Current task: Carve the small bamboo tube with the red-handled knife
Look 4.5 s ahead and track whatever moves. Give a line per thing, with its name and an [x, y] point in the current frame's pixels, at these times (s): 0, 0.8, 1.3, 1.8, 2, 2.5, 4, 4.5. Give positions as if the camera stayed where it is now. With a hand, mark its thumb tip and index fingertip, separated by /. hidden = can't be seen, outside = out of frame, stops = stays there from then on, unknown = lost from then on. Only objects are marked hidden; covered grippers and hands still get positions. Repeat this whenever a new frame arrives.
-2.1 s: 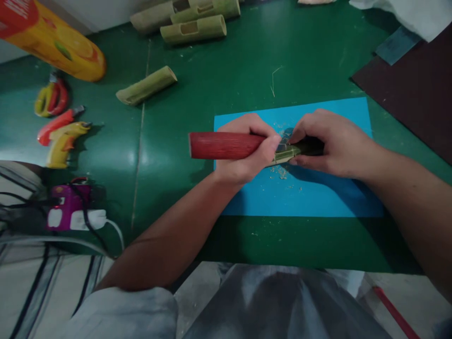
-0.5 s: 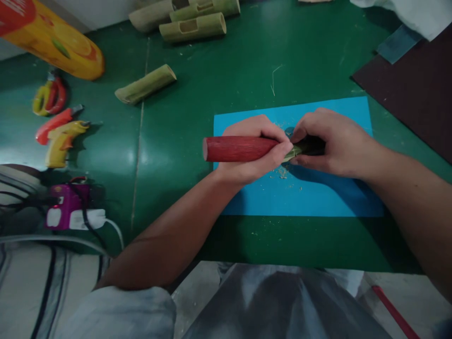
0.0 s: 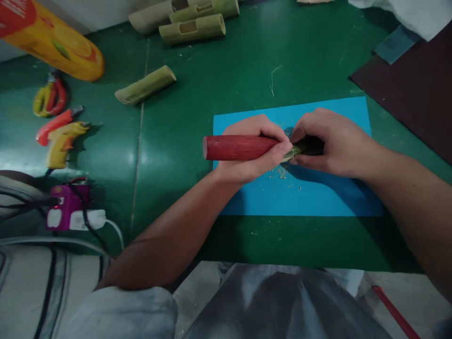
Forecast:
red-handled carving knife: [244, 148] [242, 149] [246, 146] [240, 144] [246, 145] [236, 142] [229, 152] [248, 150]
small dark green bamboo tube: [297, 150] [295, 150] [297, 148] [293, 150] [297, 149] [291, 151] [287, 152] [298, 149]
left hand: [291, 147]/[285, 146] [291, 147]/[284, 146] [290, 146]/[282, 149] [290, 139]/[282, 144] [292, 144]/[286, 146] [290, 142]/[270, 151] [277, 140]/[267, 151] [294, 147]/[286, 148]

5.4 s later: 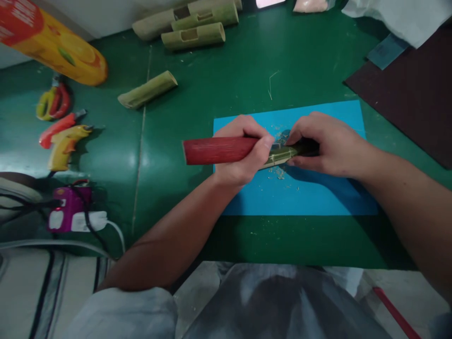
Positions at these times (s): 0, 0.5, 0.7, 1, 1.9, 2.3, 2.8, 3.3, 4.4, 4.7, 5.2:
red-handled carving knife: [226, 150] [246, 152] [247, 153] [245, 152] [246, 149] [239, 154] [236, 151] [224, 149] [222, 150] stops
small dark green bamboo tube: [284, 153] [295, 151] [296, 151] [292, 152] [295, 151] [289, 152] [287, 153] stops
left hand: [277, 142]/[270, 149] [291, 147]/[284, 151] [292, 149]/[286, 151] [290, 146]/[282, 154] [292, 148]/[285, 149] [283, 146]/[271, 155] [281, 142]/[273, 150] [268, 138]/[261, 150] [267, 138]/[263, 150] [267, 137]/[265, 150] [271, 135]/[266, 150]

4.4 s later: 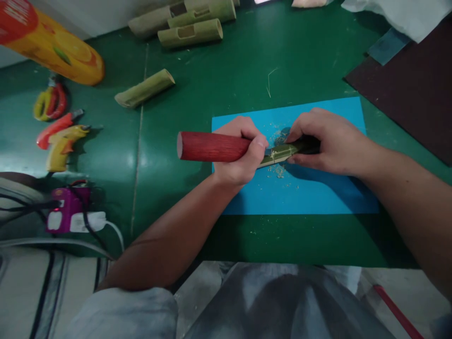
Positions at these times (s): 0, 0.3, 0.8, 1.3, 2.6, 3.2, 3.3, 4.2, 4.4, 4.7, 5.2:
red-handled carving knife: [220, 148] [219, 146] [219, 145] [220, 144] [221, 149] [222, 148] [221, 148] [232, 147] [234, 148] [244, 150] [237, 158]
small dark green bamboo tube: [284, 152] [284, 152] [284, 151] [284, 152] [285, 151] [284, 151] [284, 151] [287, 151] [287, 151] [296, 148] [289, 151]
left hand: [266, 136]/[262, 149] [266, 134]/[264, 149] [270, 133]/[266, 148] [270, 131]/[265, 148] [270, 138]/[266, 151] [271, 137]/[267, 150] [272, 137]/[268, 151] [282, 139]/[274, 150] [282, 140]/[276, 146] [291, 148]/[285, 147] [282, 146]/[267, 156]

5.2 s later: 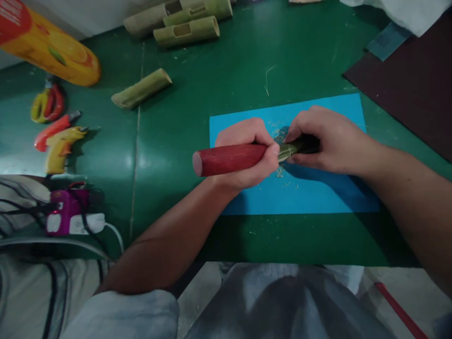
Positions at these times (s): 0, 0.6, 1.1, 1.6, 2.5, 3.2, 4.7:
red-handled carving knife: [235, 158] [243, 149] [238, 163] [238, 151] [244, 151] [240, 161] [240, 163]
left hand: [281, 145]/[266, 156] [293, 147]/[284, 147] [284, 147]/[268, 156] [289, 143]/[281, 147] [294, 149]/[286, 148] [288, 149]/[273, 157] [290, 151]/[279, 156]

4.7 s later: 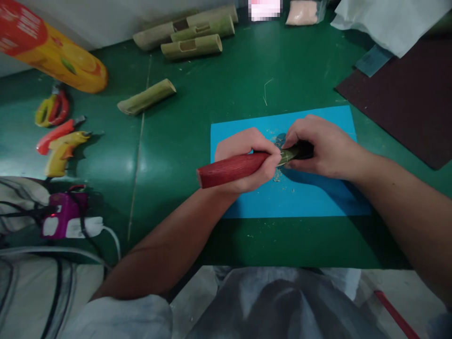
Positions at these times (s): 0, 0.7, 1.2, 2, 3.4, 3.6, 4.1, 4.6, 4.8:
red-handled carving knife: [238, 168] [242, 166] [237, 164] [242, 173] [237, 171] [238, 169] [245, 165] [250, 174] [246, 177]
left hand: [284, 158]/[275, 161] [284, 159]/[275, 167] [280, 156]/[275, 160] [281, 160]/[271, 168] [278, 156]/[270, 164] [283, 158]/[279, 162] [288, 158]/[284, 160] [287, 160]/[283, 167] [283, 162]/[276, 168]

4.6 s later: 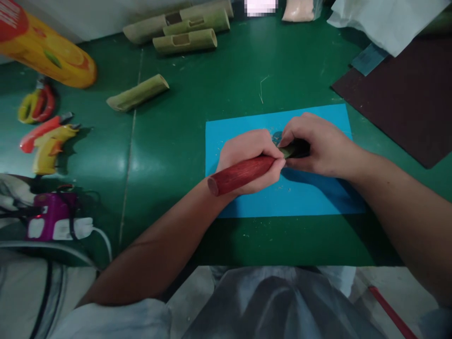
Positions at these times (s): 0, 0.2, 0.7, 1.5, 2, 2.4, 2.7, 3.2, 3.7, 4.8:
red-handled carving knife: [246, 172] [242, 176] [240, 163] [240, 162] [237, 165] [231, 165] [240, 163] [238, 169] [238, 161] [223, 165]
left hand: [284, 159]/[279, 165] [279, 160]/[273, 166] [283, 156]/[279, 158] [284, 157]/[282, 159] [278, 156]/[270, 164] [276, 152]/[273, 157] [282, 156]/[280, 159] [276, 155]/[270, 163] [284, 153]/[279, 157] [273, 150]/[266, 158]

